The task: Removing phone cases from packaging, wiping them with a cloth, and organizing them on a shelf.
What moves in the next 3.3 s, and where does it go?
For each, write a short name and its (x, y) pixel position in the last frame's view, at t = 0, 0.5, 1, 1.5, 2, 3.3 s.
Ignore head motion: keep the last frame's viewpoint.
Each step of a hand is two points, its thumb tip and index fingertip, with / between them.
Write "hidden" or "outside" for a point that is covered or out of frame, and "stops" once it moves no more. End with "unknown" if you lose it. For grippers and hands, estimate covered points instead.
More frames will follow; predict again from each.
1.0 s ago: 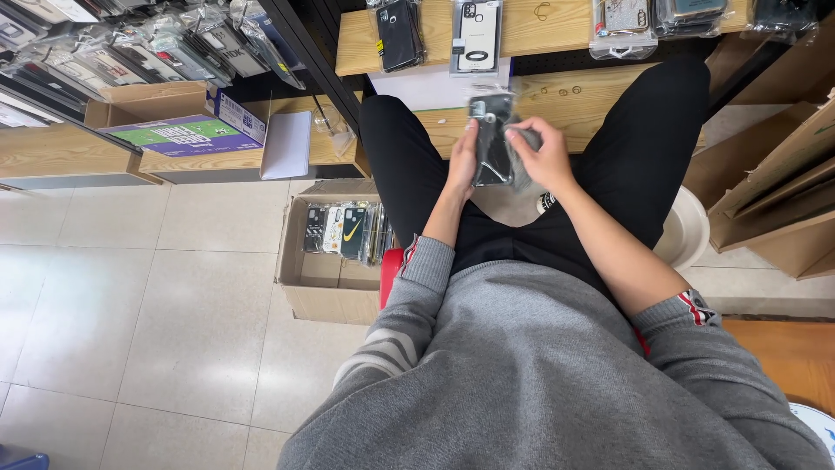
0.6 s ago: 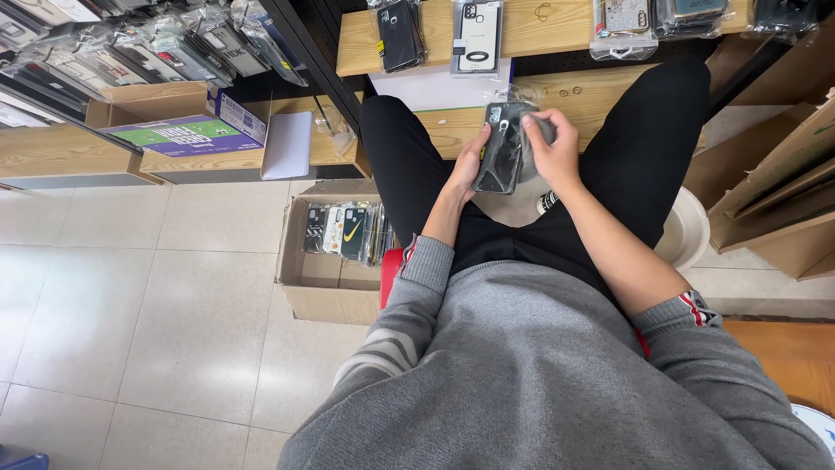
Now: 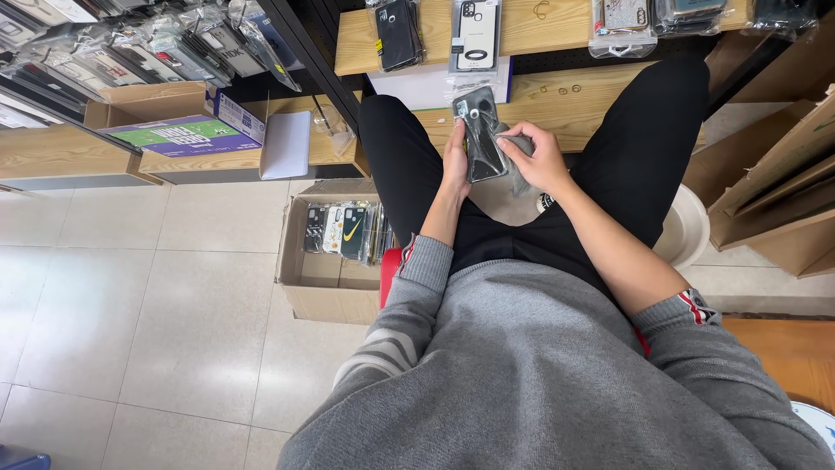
black phone cases in clear plastic bags: (480, 134) (500, 146) (465, 130) (477, 126) (500, 146) (500, 147)
gray cleaning cloth: (519, 154) (532, 139) (511, 165) (507, 147) (508, 152) (516, 146)
left hand: (464, 116)/(476, 121) (488, 120)/(502, 132) (442, 118)/(460, 118) (453, 115)/(497, 110) (476, 132)/(499, 147) (485, 126)/(496, 138)
right hand: (501, 141)/(502, 137) (518, 121)/(522, 119) (492, 158)/(491, 152) (492, 152)/(493, 147) (491, 148)/(494, 145) (501, 140)/(504, 137)

